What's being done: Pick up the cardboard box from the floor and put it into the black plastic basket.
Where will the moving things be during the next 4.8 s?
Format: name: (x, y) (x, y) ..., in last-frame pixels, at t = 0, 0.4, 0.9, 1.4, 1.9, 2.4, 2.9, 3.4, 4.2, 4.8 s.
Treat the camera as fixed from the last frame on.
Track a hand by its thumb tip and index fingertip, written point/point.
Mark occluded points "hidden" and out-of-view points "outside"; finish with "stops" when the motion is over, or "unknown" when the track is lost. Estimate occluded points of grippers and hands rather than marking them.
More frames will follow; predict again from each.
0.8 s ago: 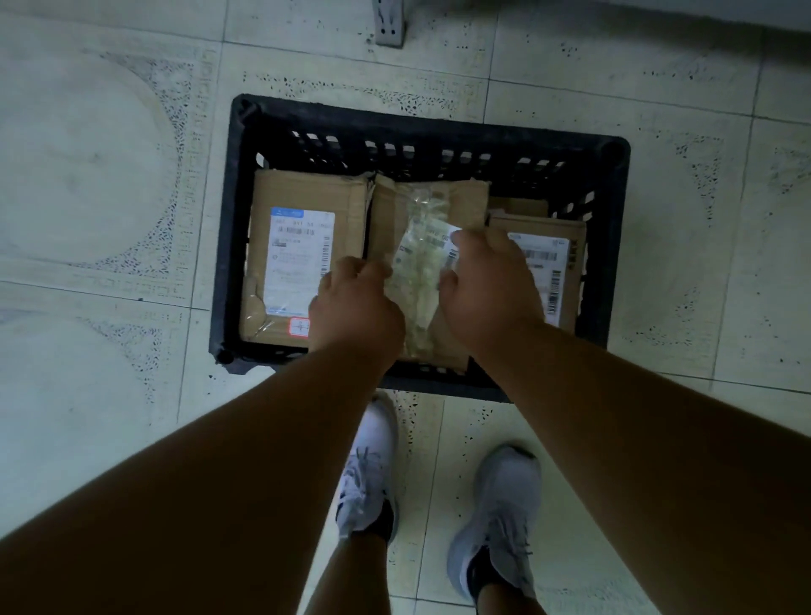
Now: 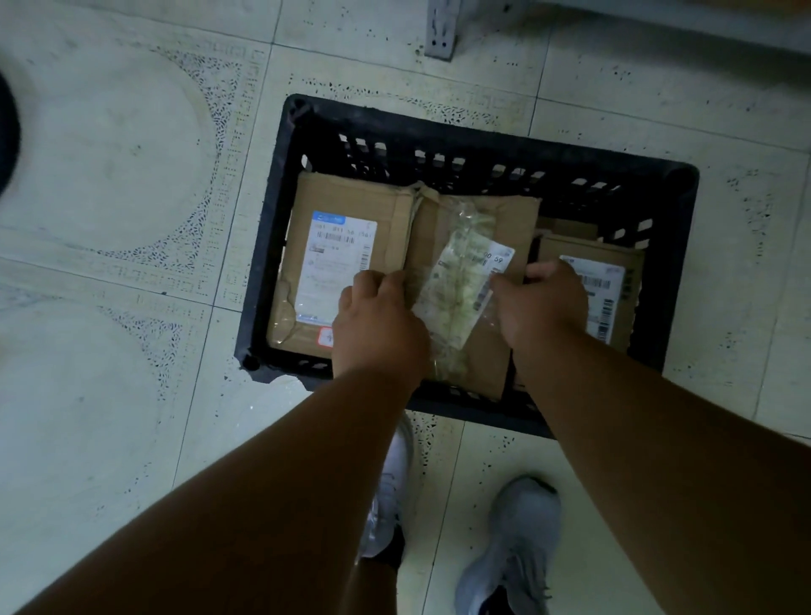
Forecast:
cardboard box with clear tape over a slanted label: (464, 289) (473, 289) (474, 285) (487, 131) (461, 216) (451, 255) (482, 262) (381, 235) (349, 251) (347, 259)
cardboard box with a blue-and-white label: (340, 266) (340, 266) (340, 266) (340, 266) (340, 274) (356, 278) (392, 344) (472, 289) stops
left hand: (403, 314)/(400, 273) (440, 220)/(423, 171) (441, 229)/(421, 178) (370, 15)/(392, 32) (338, 304)/(317, 263) (360, 287)/(318, 254) (408, 298)/(407, 256) (294, 194)/(332, 238) (309, 274)/(295, 208) (354, 314)/(369, 266)
right hand: (494, 269)/(513, 273) (531, 275)/(536, 271) (537, 253)/(535, 279) (536, 163)/(580, 113) (499, 218)/(515, 195) (485, 248)/(492, 235) (521, 258)/(527, 243) (419, 239)/(428, 240) (387, 273)/(404, 276) (388, 321)/(374, 280)

